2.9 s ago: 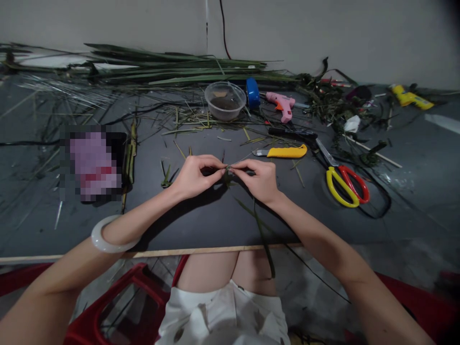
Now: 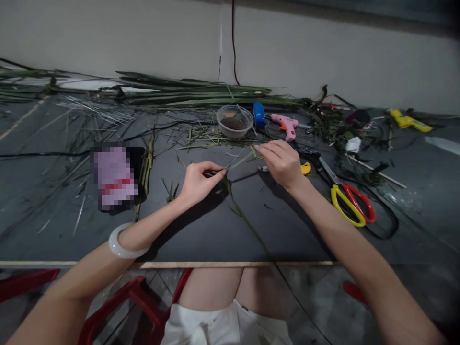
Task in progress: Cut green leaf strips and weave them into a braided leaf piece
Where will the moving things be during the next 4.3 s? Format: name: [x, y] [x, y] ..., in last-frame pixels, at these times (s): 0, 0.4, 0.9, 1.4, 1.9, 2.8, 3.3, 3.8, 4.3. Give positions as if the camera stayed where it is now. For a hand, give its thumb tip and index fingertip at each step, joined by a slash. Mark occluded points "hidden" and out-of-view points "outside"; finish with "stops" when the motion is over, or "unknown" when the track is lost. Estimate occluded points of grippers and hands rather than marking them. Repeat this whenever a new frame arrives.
left hand: [225, 172]/[224, 174] [229, 173]/[228, 176] [229, 174]/[229, 176] [230, 176]/[229, 178] stops
right hand: [262, 153]/[251, 151] [251, 157]/[254, 155] [238, 175]/[239, 168] [256, 160]/[258, 154] [260, 157]/[257, 152] [243, 176]/[236, 171] [236, 181]/[235, 170] [233, 185]/[235, 183] [235, 182]/[238, 186]

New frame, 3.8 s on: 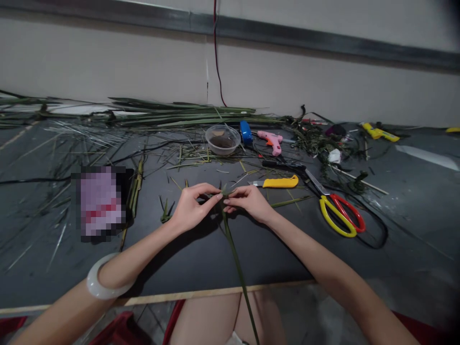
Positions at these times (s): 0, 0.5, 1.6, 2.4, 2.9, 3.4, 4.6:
right hand: [223, 205]/[226, 202] [225, 202]/[229, 205] [223, 203]/[226, 201] [221, 210]/[224, 209] [219, 211]/[227, 212] [221, 208]/[227, 208] [225, 210]/[223, 203]

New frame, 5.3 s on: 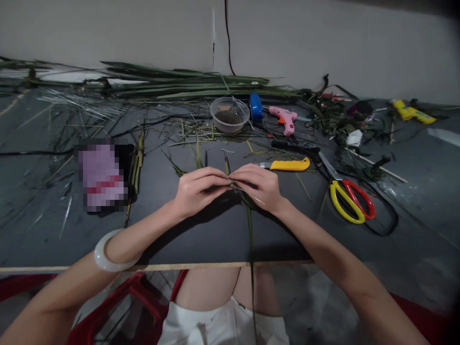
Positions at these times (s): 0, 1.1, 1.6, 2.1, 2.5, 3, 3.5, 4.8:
left hand: [231, 187]/[232, 187] [230, 191]/[226, 194] [230, 195]/[227, 199] [230, 195]/[226, 199] [230, 194]/[225, 198] [227, 191]/[224, 194] [229, 189]/[232, 184] [227, 187]/[227, 186]
right hand: [235, 183]/[227, 183] [237, 186]/[238, 192] [240, 189]/[233, 190] [239, 193]/[231, 191] [238, 192]/[233, 192] [237, 193]/[231, 195] [238, 194]/[232, 196] [285, 178]/[271, 198]

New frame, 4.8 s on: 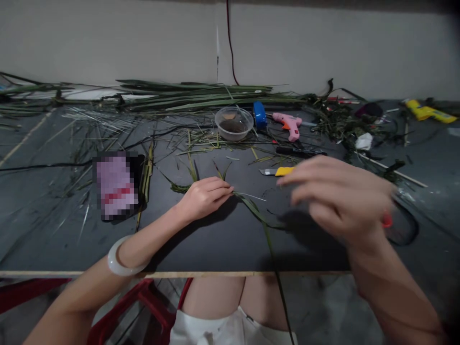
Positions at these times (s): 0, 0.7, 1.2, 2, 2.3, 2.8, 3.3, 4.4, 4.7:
right hand: [289, 187]/[276, 207] [259, 194]/[267, 197] [281, 178]/[291, 177] [242, 192]/[243, 167] [251, 187]/[249, 186] [257, 183]/[269, 182] [241, 188]/[243, 186] [241, 191]/[234, 190] [240, 192]/[238, 196]

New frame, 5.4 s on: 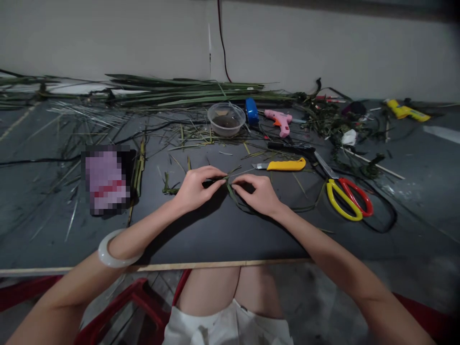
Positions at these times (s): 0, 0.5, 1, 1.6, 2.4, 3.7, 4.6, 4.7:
right hand: [235, 186]/[230, 185] [226, 187]/[227, 185] [225, 186]/[226, 184] [227, 184]/[229, 181] [229, 185]/[232, 185] [230, 188]/[231, 186] [244, 162]/[251, 163] [234, 165]/[244, 165]

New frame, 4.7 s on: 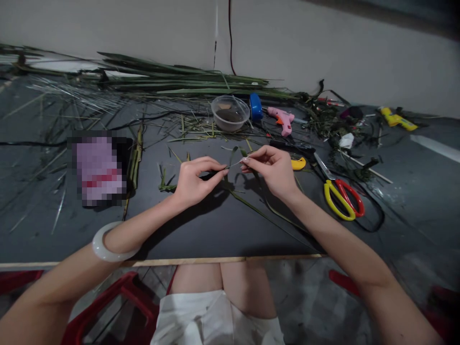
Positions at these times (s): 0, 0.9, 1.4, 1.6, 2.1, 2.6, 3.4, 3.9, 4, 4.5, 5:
right hand: [241, 159]/[250, 161] [243, 165]/[243, 154] [266, 155]/[253, 152] [266, 153]/[248, 151] [264, 159]/[251, 152] [239, 158]/[239, 157] [246, 163]/[251, 159] [256, 153]/[258, 153] [253, 156]/[254, 155] [234, 176]/[230, 163] [226, 191]/[231, 188]

